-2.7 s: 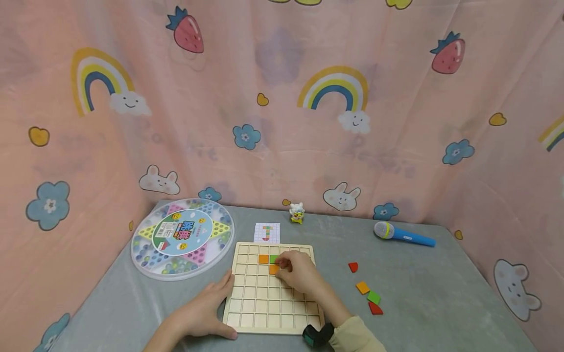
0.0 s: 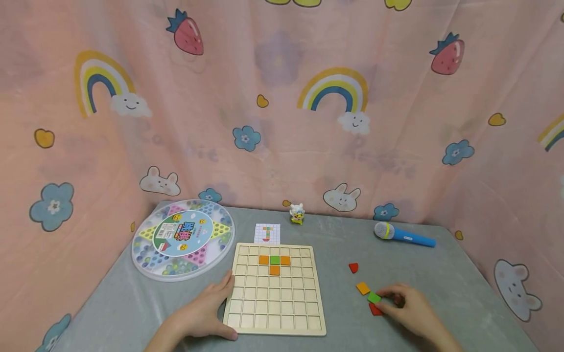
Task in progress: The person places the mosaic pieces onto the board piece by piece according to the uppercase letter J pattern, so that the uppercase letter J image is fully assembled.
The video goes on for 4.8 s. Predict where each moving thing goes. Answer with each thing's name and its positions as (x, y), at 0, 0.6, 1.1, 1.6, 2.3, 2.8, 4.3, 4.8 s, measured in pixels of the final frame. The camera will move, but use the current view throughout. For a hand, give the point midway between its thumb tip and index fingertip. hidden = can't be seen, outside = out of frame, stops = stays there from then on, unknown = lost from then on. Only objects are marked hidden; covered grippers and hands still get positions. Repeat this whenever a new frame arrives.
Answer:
green square tile: (375, 298) (377, 295) (378, 290) (372, 270) (327, 262) (293, 264) (274, 281) (275, 281)
right hand: (381, 298) (384, 295) (385, 289) (377, 271) (335, 262) (301, 265) (282, 281) (296, 269)

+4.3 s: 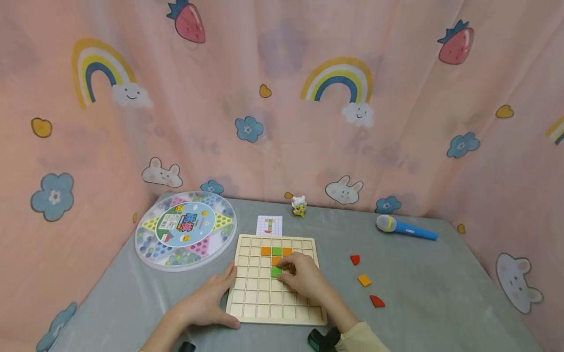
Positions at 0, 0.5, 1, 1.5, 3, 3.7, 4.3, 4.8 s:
orange square tile: (364, 281) (364, 281) (364, 281) (364, 281) (366, 275) (367, 260) (324, 259) (290, 269)
right hand: (284, 272) (298, 260) (346, 248) (376, 256) (372, 276) (373, 260) (333, 259) (298, 269)

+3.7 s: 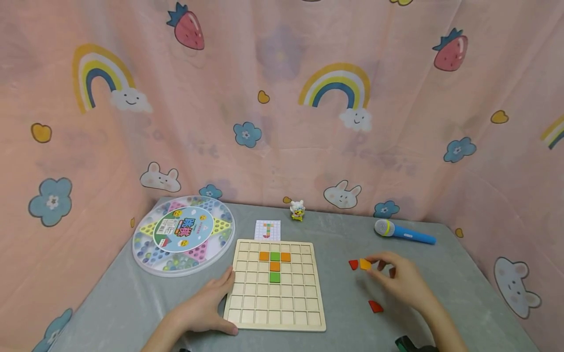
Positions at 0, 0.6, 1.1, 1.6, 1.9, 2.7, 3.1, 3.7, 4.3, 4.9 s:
orange square tile: (365, 265) (322, 264) (288, 274) (274, 289) stops
right hand: (372, 265) (331, 264) (296, 273) (283, 289) (282, 289) (281, 288) (292, 275) (338, 257) (367, 258) (362, 263)

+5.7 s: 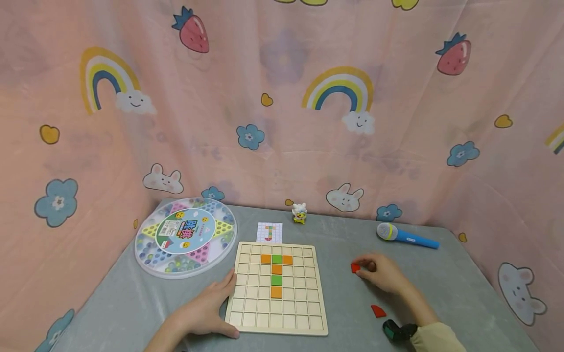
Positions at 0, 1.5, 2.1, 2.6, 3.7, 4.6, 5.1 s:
red quarter-circle tile: (355, 268) (325, 274) (287, 290) (276, 304) stops
right hand: (361, 267) (330, 274) (293, 289) (282, 302) stops

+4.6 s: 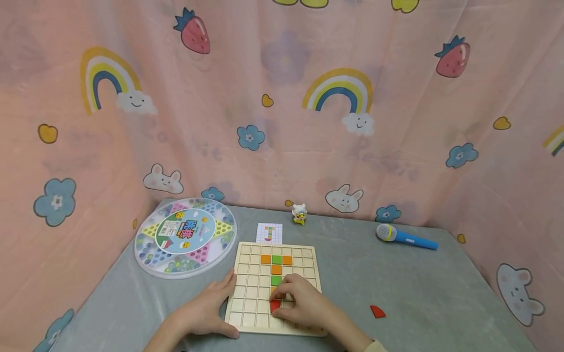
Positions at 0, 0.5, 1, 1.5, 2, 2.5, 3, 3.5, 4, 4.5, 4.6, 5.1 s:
red quarter-circle tile: (377, 312) (377, 312) (377, 312) (377, 312) (377, 312) (377, 312) (372, 306) (349, 287) (307, 273) (274, 275) (269, 276) (260, 285)
right hand: (280, 306) (282, 303) (292, 284) (345, 269) (382, 288) (377, 311) (372, 305) (350, 288) (309, 271) (278, 274) (274, 276) (265, 287)

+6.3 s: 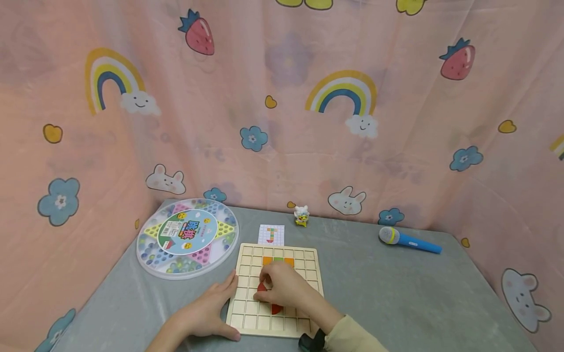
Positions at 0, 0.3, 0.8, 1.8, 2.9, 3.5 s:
red quarter-circle tile: (262, 288) (263, 287) (263, 289) (264, 298) (265, 306) (265, 305)
right hand: (266, 289) (266, 288) (270, 290) (270, 299) (271, 308) (273, 305)

